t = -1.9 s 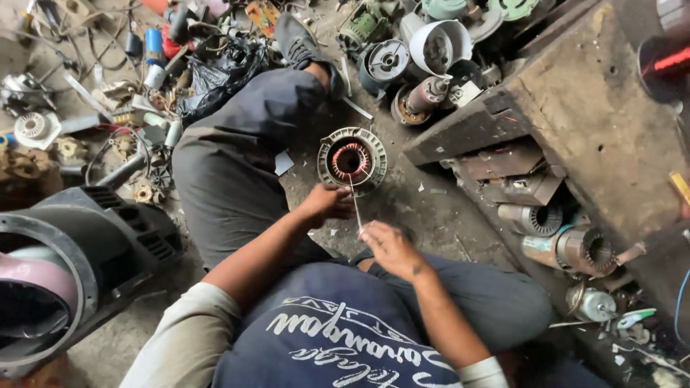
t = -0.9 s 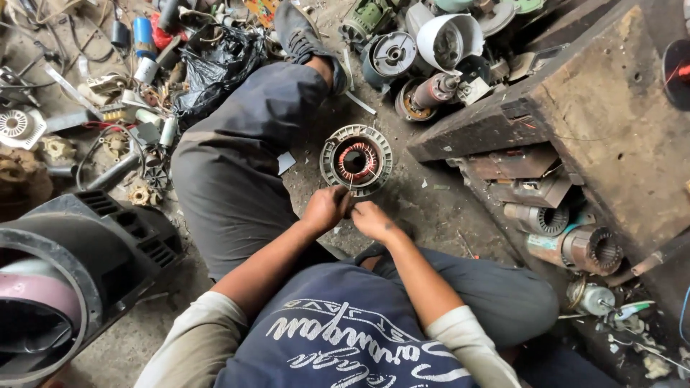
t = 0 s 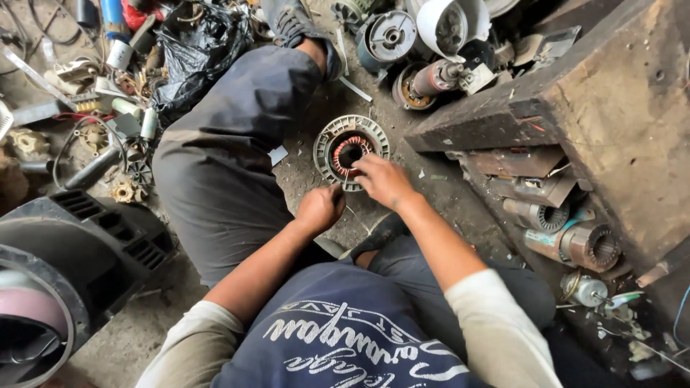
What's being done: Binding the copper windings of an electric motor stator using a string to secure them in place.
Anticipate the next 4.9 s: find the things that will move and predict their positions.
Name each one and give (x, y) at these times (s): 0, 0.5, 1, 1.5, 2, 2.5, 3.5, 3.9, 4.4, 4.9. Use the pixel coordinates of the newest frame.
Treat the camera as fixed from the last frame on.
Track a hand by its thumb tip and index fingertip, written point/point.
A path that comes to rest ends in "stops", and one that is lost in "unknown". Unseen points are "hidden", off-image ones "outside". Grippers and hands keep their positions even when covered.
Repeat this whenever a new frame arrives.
white binding string: (347, 181) (353, 212) (357, 207) (366, 221) (371, 205) (377, 197) (346, 176) (347, 175) (372, 181) (376, 186)
right hand: (360, 179)/(356, 167) (351, 171)/(353, 170) (349, 167)/(350, 167) (355, 218)/(353, 210) (388, 184)/(380, 182) (385, 176)/(378, 175) (348, 158)/(350, 151) (347, 159)/(350, 154) (385, 202)/(387, 198) (396, 198)/(396, 203)

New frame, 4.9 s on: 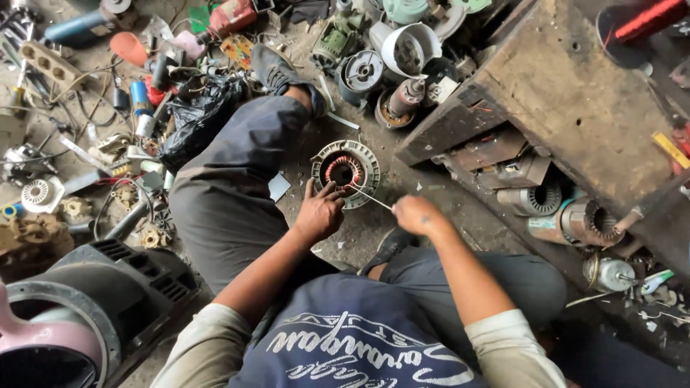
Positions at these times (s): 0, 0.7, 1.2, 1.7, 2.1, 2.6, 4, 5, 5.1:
white binding string: (373, 198) (361, 197) (371, 221) (383, 234) (412, 205) (349, 197) (348, 195) (344, 190) (346, 190)
hammer: (641, 208) (641, 208) (641, 208) (641, 208) (641, 208) (629, 211) (365, 161) (360, 174) (374, 164)
left hand: (338, 212)/(340, 206) (346, 184)/(343, 182) (338, 189)/(346, 173) (341, 194)/(346, 200) (349, 197)/(353, 203) (344, 202)/(350, 205) stops
right hand: (393, 207)/(395, 213) (378, 185)/(369, 207) (390, 223)/(382, 245) (424, 255)/(418, 244) (654, 209)/(678, 211) (612, 202)/(614, 189) (391, 179)/(376, 175) (379, 193)/(367, 179) (392, 187)/(385, 172)

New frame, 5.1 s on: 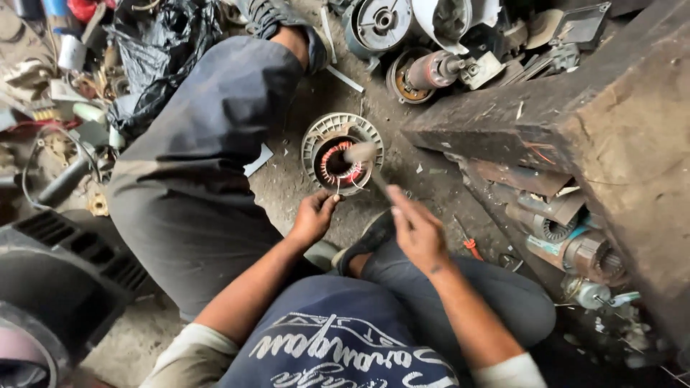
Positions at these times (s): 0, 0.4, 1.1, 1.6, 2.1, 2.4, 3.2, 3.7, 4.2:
white binding string: (340, 188) (364, 214) (430, 286) (461, 297) (350, 250) (367, 244) (365, 221) (362, 207) (350, 200)
hammer: (383, 185) (679, 251) outside stops
left hand: (336, 199)/(340, 208) (333, 205)/(340, 208) (331, 202)/(336, 203) (357, 213)/(348, 202) (352, 220)/(354, 215) (351, 217)/(347, 223) (337, 216)/(342, 213) (339, 215)/(345, 213) (344, 220)/(346, 213)
right hand: (401, 209)/(394, 191) (642, 290)/(663, 276) (564, 308)/(556, 305) (503, 296)/(491, 285) (368, 230)/(366, 238) (380, 257)/(374, 256) (385, 197)/(381, 196) (372, 201)/(366, 197) (359, 179)/(358, 177)

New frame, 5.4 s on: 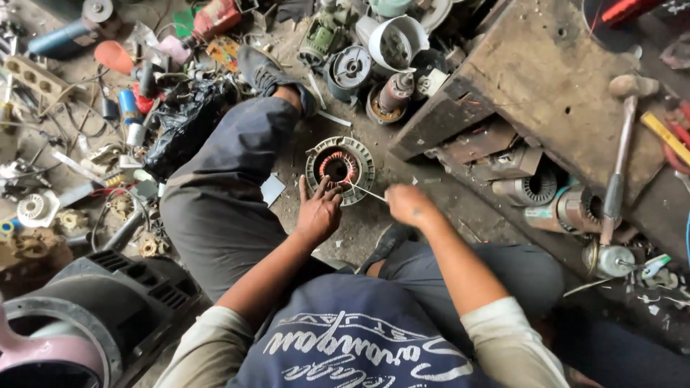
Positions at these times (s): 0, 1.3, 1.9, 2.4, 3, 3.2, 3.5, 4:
white binding string: (369, 193) (351, 213) (395, 210) (351, 207) (353, 219) (355, 201) (357, 211) (350, 195)
left hand: (337, 208)/(338, 199) (336, 199)/(334, 184) (342, 204)/(346, 212) (348, 212)/(347, 215) (346, 209)/(346, 216) (344, 214)/(344, 217) (341, 213)/(341, 207) (343, 216)/(349, 196)
right hand: (383, 197)/(382, 203) (358, 234)/(354, 254) (455, 202)/(440, 203) (355, 225)/(355, 232) (367, 218)/(361, 214) (371, 197)/(366, 195) (367, 189)/(364, 187) (355, 183)/(349, 173)

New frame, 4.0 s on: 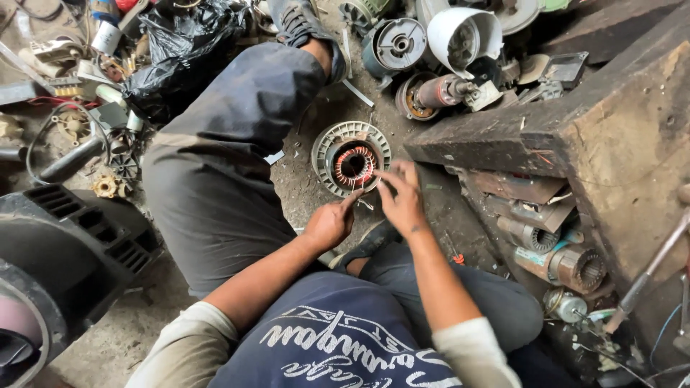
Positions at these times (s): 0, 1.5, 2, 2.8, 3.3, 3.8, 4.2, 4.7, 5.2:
white binding string: (364, 194) (373, 195) (413, 225) (457, 262) (446, 312) (402, 280) (330, 188) (345, 179) (347, 186)
hammer: (654, 262) (654, 262) (654, 262) (654, 262) (654, 262) (654, 262) (642, 261) (502, 237) (382, 206)
left hand: (350, 213)/(360, 191) (347, 197)/(342, 192) (344, 199)/(348, 192) (354, 181)/(352, 169) (337, 181)/(345, 179) (343, 194)/(350, 193) (325, 196)/(328, 191) (337, 189)/(340, 186) (339, 193)/(343, 191)
right hand: (375, 183)/(372, 172) (391, 211)/(390, 210) (510, 228)/(486, 224) (549, 290)/(516, 291) (505, 377)/(487, 383) (472, 351)/(464, 331) (613, 294)/(624, 293) (489, 245)/(500, 235) (386, 220)/(389, 206)

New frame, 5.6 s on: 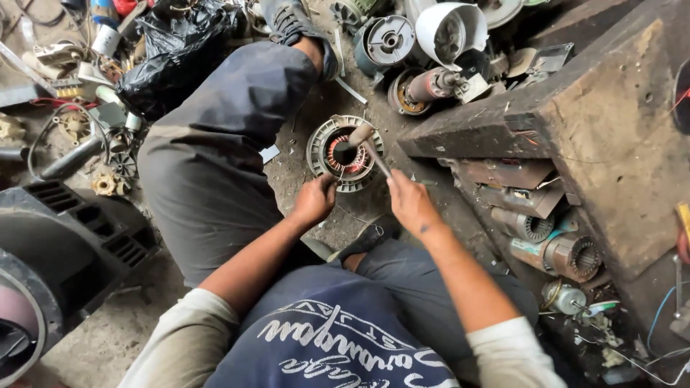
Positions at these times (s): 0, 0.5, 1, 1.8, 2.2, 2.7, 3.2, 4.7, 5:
white binding string: (341, 176) (341, 173) (340, 177) (335, 177) (338, 177) (339, 176) (338, 176) (434, 265) (386, 205)
hammer: (382, 166) (381, 164) (380, 172) (359, 183) (383, 166) (376, 173) (370, 184) (645, 218) (645, 218)
left hand: (334, 186)/(337, 185) (331, 186)/(336, 185) (329, 187)/(334, 185) (327, 186)/(332, 186) (329, 187)/(333, 188) (329, 185)/(333, 184) (329, 186)/(332, 185) (340, 188)/(330, 178) (349, 187)/(348, 199)
right hand: (389, 188)/(389, 179) (393, 179)/(390, 175) (384, 195)/(384, 190) (363, 202)/(363, 195) (386, 191)/(386, 184) (391, 188)/(387, 184) (379, 200)/(377, 194) (544, 281)/(538, 276) (372, 214)/(365, 211)

